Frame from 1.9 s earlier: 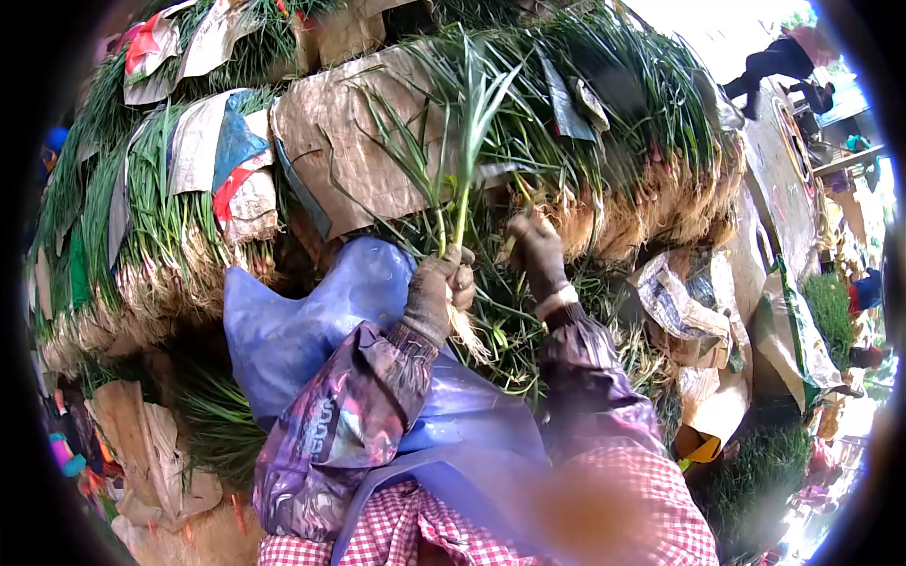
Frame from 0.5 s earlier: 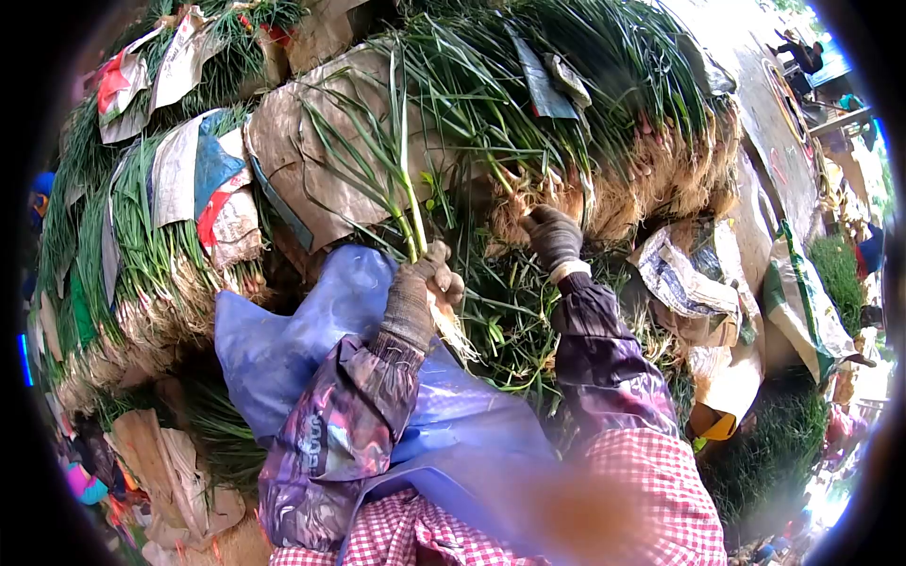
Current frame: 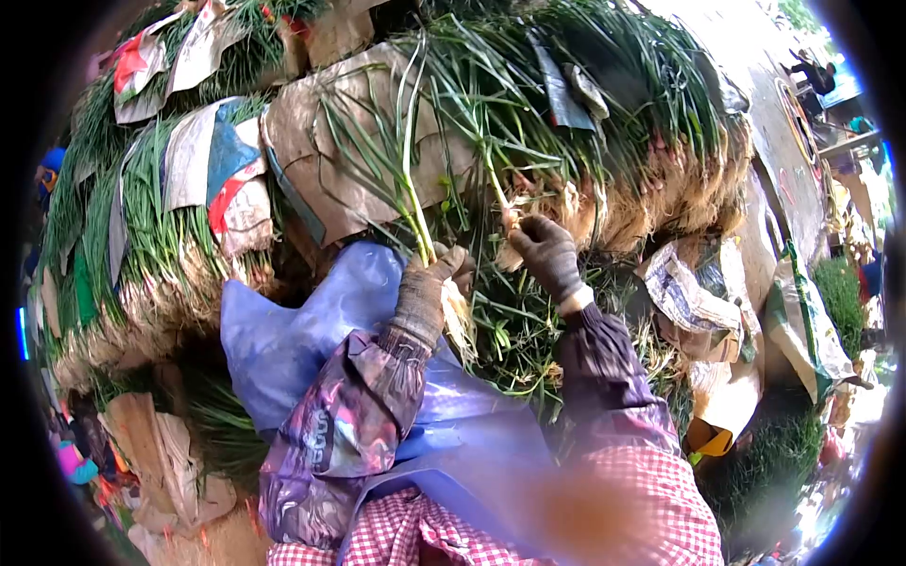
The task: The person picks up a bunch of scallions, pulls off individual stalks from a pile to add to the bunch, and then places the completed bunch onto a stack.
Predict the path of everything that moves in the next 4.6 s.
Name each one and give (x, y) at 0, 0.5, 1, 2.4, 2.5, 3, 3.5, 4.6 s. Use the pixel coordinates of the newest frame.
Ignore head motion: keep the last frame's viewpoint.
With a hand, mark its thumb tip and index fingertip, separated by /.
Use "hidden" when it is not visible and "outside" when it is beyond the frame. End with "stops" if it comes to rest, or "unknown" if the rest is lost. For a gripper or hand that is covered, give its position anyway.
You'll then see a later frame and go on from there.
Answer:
bunch of scallions: (411, 205) (421, 210) (420, 210) (404, 218) (403, 217) (401, 219) (387, 208) (420, 214)
single scallion stalk: (490, 167) (445, 205) (443, 206) hidden hidden hidden hidden hidden
single scallion stalk: hidden hidden hidden (453, 170) (455, 171) (435, 207) (425, 192) hidden
left hand: (457, 252)/(449, 255) (457, 264)/(446, 259) (457, 265)/(449, 258) (459, 254)/(454, 248) (458, 257)/(454, 251) (453, 262)/(446, 255) (430, 245)/(424, 234) (460, 272)/(448, 257)
right hand: (510, 239)/(519, 235) (485, 245)/(485, 237) (455, 220)/(459, 222) (499, 224)/(509, 217) (492, 217)/(506, 207) (476, 263)/(473, 247) (503, 262)/(506, 253) (531, 210)/(527, 218)

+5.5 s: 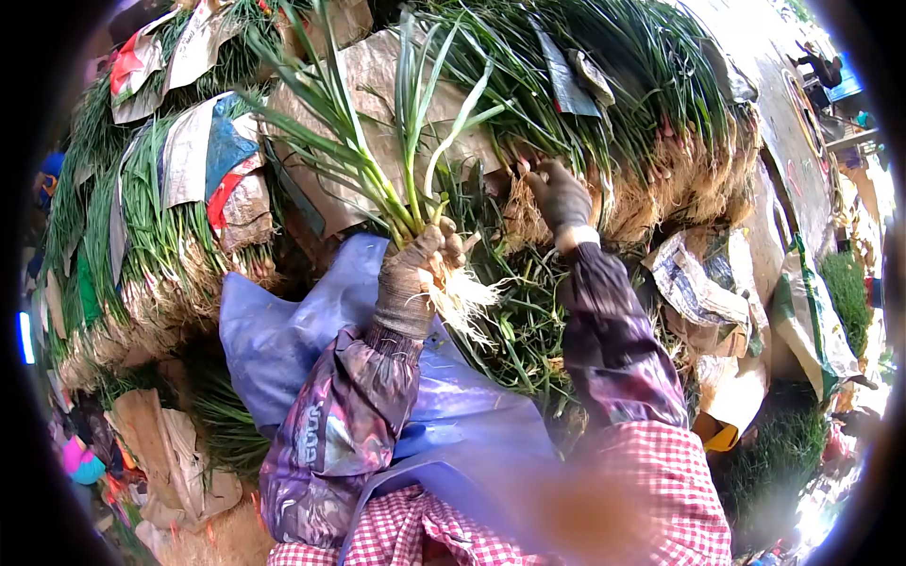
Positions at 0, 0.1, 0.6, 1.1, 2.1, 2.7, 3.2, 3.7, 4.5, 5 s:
bunch of scallions: (396, 195) (399, 194) (414, 206) (400, 196) (419, 206) (424, 206) (415, 207) (403, 202) (429, 208) (433, 211)
single scallion stalk: hidden hidden hidden hidden hidden hidden hidden (475, 181) (485, 201) (466, 177)
left hand: (435, 232)/(445, 221) (441, 233)/(449, 219) (452, 251)/(448, 243) (420, 222)/(437, 214) (455, 251)/(461, 251) (467, 265)/(460, 252) (442, 242)/(452, 233) (454, 241)/(461, 236) (473, 269)/(476, 259) (473, 276)/(478, 264)
right hand: (523, 186)/(537, 179) (518, 169)/(536, 167) (476, 224)/(472, 221) (505, 199)/(514, 190) (466, 214)/(463, 221) (456, 212)/(472, 211) (539, 303)/(546, 297) (487, 239)/(499, 240) (483, 238)/(500, 223) (467, 196)/(466, 196)

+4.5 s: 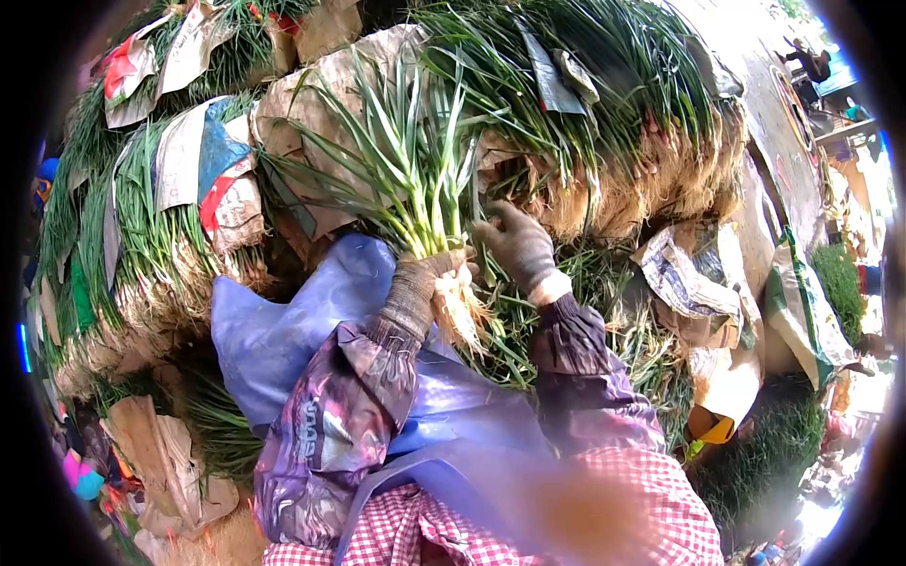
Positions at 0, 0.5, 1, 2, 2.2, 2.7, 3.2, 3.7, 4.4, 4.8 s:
bunch of scallions: (418, 205) (422, 207) (417, 190) (428, 205) (419, 197) (419, 201) (410, 197) (399, 194) (415, 198) (410, 193)
single scallion stalk: (473, 198) (454, 175) hidden hidden hidden hidden hidden hidden hidden hidden
single scallion stalk: hidden hidden hidden hidden hidden (490, 175) (484, 172) (476, 174) (458, 204) hidden
left hand: (462, 264)/(465, 254) (463, 271)/(467, 259) (448, 241)/(460, 222) (463, 256)/(464, 243) (448, 244)/(455, 221) (454, 240)/(464, 241) (430, 237)/(444, 240) (423, 226)/(438, 225) (428, 234)/(451, 239) (434, 238)/(445, 237)
right hand: (472, 234)/(489, 219) (456, 193)/(454, 194) (545, 234)/(559, 227) (499, 211)/(494, 218) (517, 228)/(519, 227) (492, 251)/(495, 251) (489, 227)/(488, 221) (485, 204)/(502, 208) (463, 205)/(450, 214) (491, 167)/(512, 166)

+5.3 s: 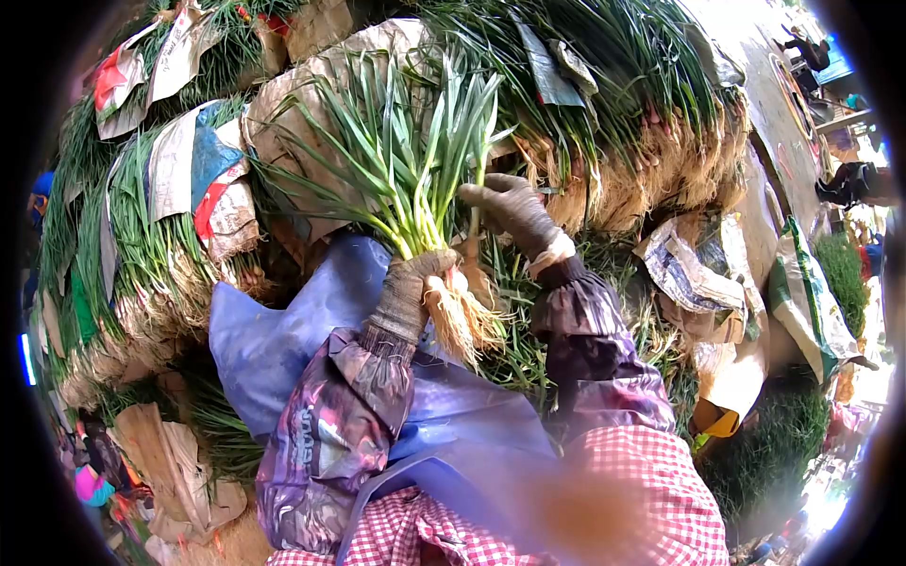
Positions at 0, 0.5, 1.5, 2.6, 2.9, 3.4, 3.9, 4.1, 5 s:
bunch of scallions: (412, 205) (365, 173) (375, 188) (393, 185) (384, 191) (377, 185) (388, 192) (389, 200) (381, 196)
single scallion stalk: (478, 184) (405, 158) hidden hidden hidden hidden hidden hidden hidden
single scallion stalk: hidden hidden hidden hidden (473, 144) (471, 128) (456, 176) (460, 192) (440, 181)
left hand: (445, 253)/(451, 255) (353, 247)/(396, 204) (409, 233)/(424, 222) (400, 238)/(421, 238) (394, 240)/(420, 237) (392, 232)/(414, 214) (415, 239)/(434, 233) (411, 247)/(430, 237) (391, 241)/(417, 228)
right hand: (459, 194)/(461, 199) (536, 141)/(547, 136) (476, 125)/(489, 121) (446, 193)/(448, 177) (505, 334)/(511, 336) (463, 140)/(477, 137) (456, 174)/(452, 182) (500, 183)/(495, 190) (471, 205)/(468, 207)

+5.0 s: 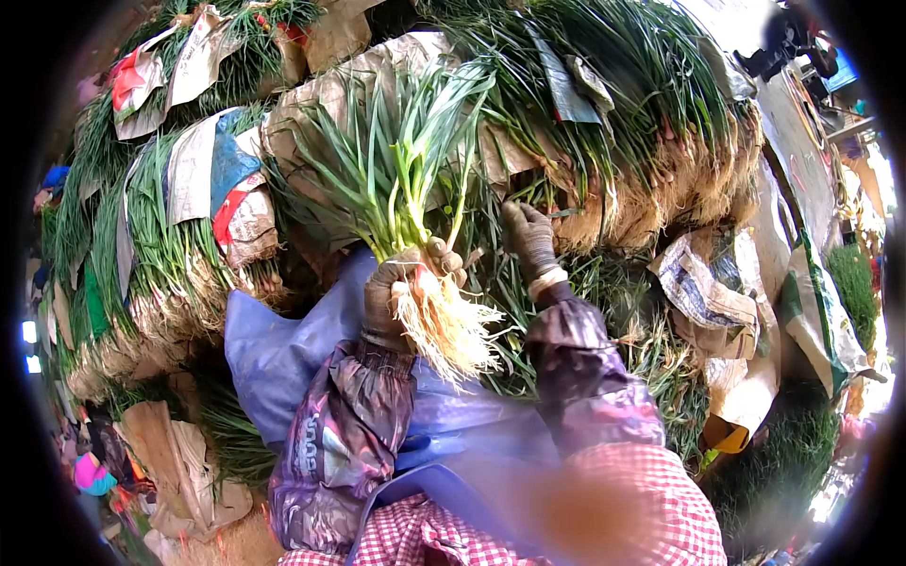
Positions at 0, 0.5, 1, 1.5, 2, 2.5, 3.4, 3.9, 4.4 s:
bunch of scallions: (401, 212) (392, 209) (394, 207) (403, 199) (414, 204) (410, 206) (411, 210) (412, 209) (420, 221)
single scallion stalk: hidden (512, 139) (503, 145) (507, 144) (467, 194) hidden hidden hidden hidden
left hand: (409, 257)/(435, 244) (404, 245)/(426, 224) (415, 244)/(440, 234) (429, 237)/(447, 225) (435, 244)/(454, 238) (436, 248)/(449, 246) (440, 254)/(452, 252) (438, 254)/(449, 256) (430, 257)/(461, 251)
right hand: (488, 221)/(485, 222) (527, 182)/(538, 181) (515, 186)/(515, 186) (523, 167)/(529, 164) (524, 201)/(534, 195) (446, 204)/(454, 200) (457, 205)/(472, 194) (451, 188)/(457, 171) (587, 153)/(592, 152)

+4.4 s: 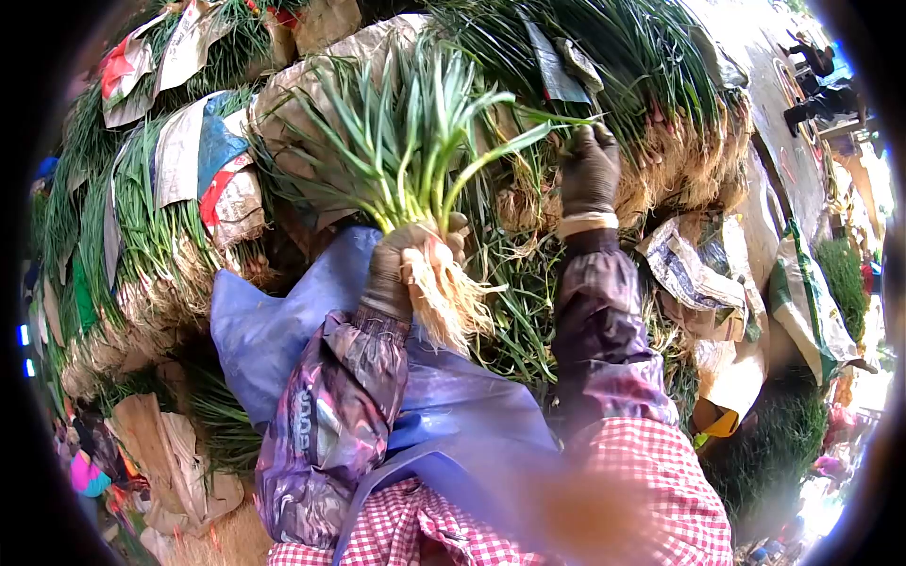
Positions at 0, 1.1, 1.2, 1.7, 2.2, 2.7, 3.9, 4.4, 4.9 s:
bunch of scallions: (411, 191) (375, 175) (377, 178) (396, 179) (395, 176) (410, 181) (395, 174) stops
single scallion stalk: hidden (484, 117) (484, 122) (441, 162) hidden hidden hidden hidden hidden
left hand: (420, 227)/(451, 222) (389, 201)/(416, 197) (394, 201)/(422, 199) (417, 216)/(435, 223) (396, 207)/(428, 214) (417, 216)/(441, 226) (404, 205)/(428, 211) (400, 202)/(434, 206) (397, 201)/(426, 193)
right hand: (578, 128)/(582, 128) (500, 149)/(508, 151) (494, 173)/(492, 176) (441, 174)/(446, 165) (477, 227)/(488, 189) (504, 331)/(504, 328) (497, 263)/(501, 261) (453, 170)/(449, 183) (580, 163)/(592, 169)

